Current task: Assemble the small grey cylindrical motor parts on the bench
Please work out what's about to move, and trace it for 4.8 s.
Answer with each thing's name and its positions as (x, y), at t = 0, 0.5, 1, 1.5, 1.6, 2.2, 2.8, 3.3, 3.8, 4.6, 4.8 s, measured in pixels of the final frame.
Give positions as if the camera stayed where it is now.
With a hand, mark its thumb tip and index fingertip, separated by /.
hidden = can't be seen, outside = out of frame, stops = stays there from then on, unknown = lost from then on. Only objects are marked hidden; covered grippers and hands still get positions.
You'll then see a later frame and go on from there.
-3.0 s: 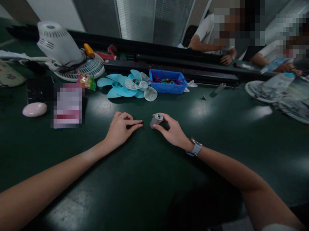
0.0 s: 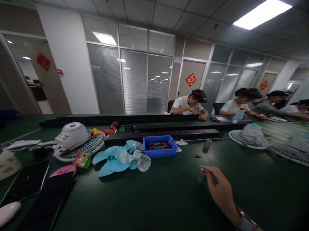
small grey cylindrical motor: (202, 175) (202, 176) (205, 173) (204, 173) (204, 175) (179, 191) (144, 215) (145, 213) (150, 204) (215, 184) (215, 184)
tiny dark motor cap: hidden hidden hidden hidden hidden hidden hidden hidden (136, 210) (136, 218) (136, 218)
right hand: (207, 172)/(203, 168) (206, 172)/(203, 170) (198, 173)/(202, 167) (197, 173)/(201, 167) (197, 174)/(201, 168) (173, 198)/(173, 184) (138, 228)/(138, 216) outside/(136, 210) (143, 227)/(145, 203) (205, 188)/(210, 171) outside/(148, 201)

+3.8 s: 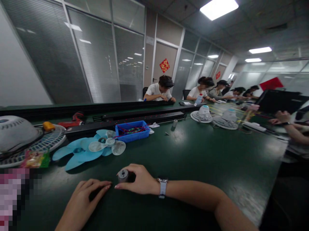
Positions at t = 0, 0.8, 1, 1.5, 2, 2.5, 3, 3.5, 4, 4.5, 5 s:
small grey cylindrical motor: (123, 176) (174, 150) (174, 150) (174, 150) (174, 150) (174, 150) (171, 152) (173, 149) (119, 185) (122, 181) (122, 183)
tiny dark motor cap: (112, 184) (111, 189) (111, 189) (109, 191) hidden hidden hidden hidden hidden hidden hidden
left hand: (110, 188)/(111, 184) (105, 185)/(106, 177) (98, 181)/(99, 176) (102, 182)/(102, 177) (102, 183)/(103, 179) (103, 184)/(104, 180) (101, 185)/(104, 180) (101, 186)/(105, 180) (109, 192)/(112, 178) (118, 177)/(122, 173) (122, 178)/(124, 175)
right hand: (116, 192)/(119, 176) (166, 153)/(170, 141) (121, 197)/(121, 174) (108, 197)/(109, 187) (168, 145)/(166, 144) (176, 143)/(174, 142) (173, 144)/(174, 145) (168, 150)/(173, 144) (115, 195)/(115, 174) (116, 193)/(119, 179) (119, 195)/(122, 177)

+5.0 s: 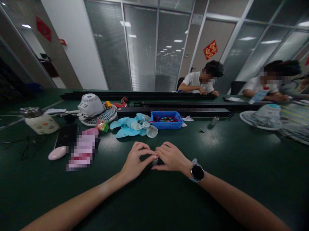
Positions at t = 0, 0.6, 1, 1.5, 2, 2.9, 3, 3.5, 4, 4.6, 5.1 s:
small grey cylindrical motor: (154, 160) (153, 161) (154, 157) (154, 160) (154, 160) (154, 160) (155, 159) (155, 159) (203, 140) (198, 144) (198, 144)
left hand: (155, 157)/(156, 155) (143, 155)/(143, 154) (165, 175)/(168, 170) outside (200, 193)/(187, 170) (190, 193)/(182, 188) (164, 170)/(160, 172) (136, 154)/(133, 150) (137, 156)/(135, 150) (133, 166)/(137, 170) (134, 171)/(136, 176)
right hand: (151, 169)/(154, 156) (151, 169)/(153, 154) (152, 166)/(153, 155) (151, 169)/(152, 154) (151, 170)/(152, 154) (152, 165)/(153, 156) (152, 166)/(153, 155) (151, 169)/(151, 157) (201, 141)/(204, 139) (168, 157)/(164, 145) (140, 160)/(133, 161)

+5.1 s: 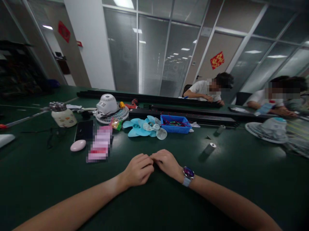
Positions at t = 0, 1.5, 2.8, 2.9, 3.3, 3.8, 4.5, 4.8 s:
small grey cylindrical motor: (210, 149) (212, 147) (168, 160) (168, 160) (166, 160) stops
tiny dark motor cap: hidden hidden hidden hidden (156, 149) (153, 158) (151, 157) hidden
left hand: (150, 168)/(151, 173) (151, 166)/(153, 172) (167, 158)/(169, 157) (168, 158)/(170, 157) (154, 150)/(156, 149) (152, 158)/(153, 157) (152, 159)/(155, 152) (152, 161)/(155, 154)
right hand: (153, 160)/(146, 160) (206, 147)/(208, 142) (163, 168)/(163, 149) (163, 169)/(163, 149) (163, 169)/(163, 149) (163, 170)/(162, 154) (163, 169)/(161, 158) (163, 169)/(161, 158)

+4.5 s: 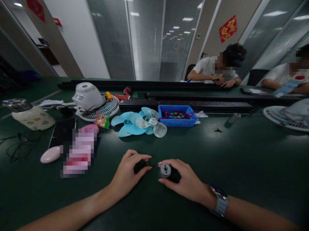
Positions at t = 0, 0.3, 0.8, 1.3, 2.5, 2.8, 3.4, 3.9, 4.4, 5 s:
small grey cylindrical motor: (165, 171) (165, 171) (175, 163) (224, 145) (224, 147) (224, 147) (224, 147) (224, 147) (222, 147) (199, 151)
left hand: (148, 167)/(152, 157) (148, 169)/(152, 159) (148, 168)/(152, 161) (149, 169)/(155, 162) (144, 157)/(143, 157) (144, 158)/(142, 159) (146, 160)/(144, 158) (146, 162)/(146, 160) (147, 162)/(146, 161) (148, 163)/(147, 156)
right hand: (162, 182)/(159, 166) (162, 182)/(159, 166) (172, 169)/(170, 157) (217, 148)/(221, 144) (148, 170)/(148, 166) (167, 163)/(165, 160) (237, 145)/(232, 140) (231, 143)/(228, 140) (229, 143)/(226, 143) (198, 155)/(199, 146)

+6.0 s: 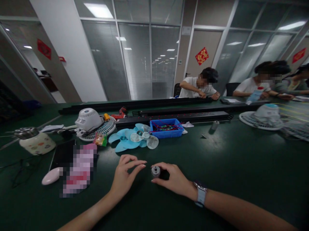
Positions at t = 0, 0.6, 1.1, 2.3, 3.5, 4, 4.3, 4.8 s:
small grey cylindrical motor: (155, 172) (164, 167) (209, 149) (207, 151) (207, 151) (207, 151) (208, 151) (153, 168)
tiny dark motor cap: (146, 164) (146, 174) (145, 174) hidden hidden hidden hidden hidden
left hand: (144, 164)/(146, 161) (146, 171)/(148, 170) (136, 159)/(139, 159) (135, 160)/(139, 161) (136, 162)/(140, 163) (137, 162)/(141, 163) (137, 163)/(141, 164) (144, 171)/(146, 163)
right hand: (153, 183)/(152, 169) (162, 174)/(161, 162) (204, 151)/(209, 143) (193, 146)/(192, 144) (211, 145)/(212, 146) (209, 146)/(207, 145) (206, 152)/(206, 143) (152, 176)/(149, 156)

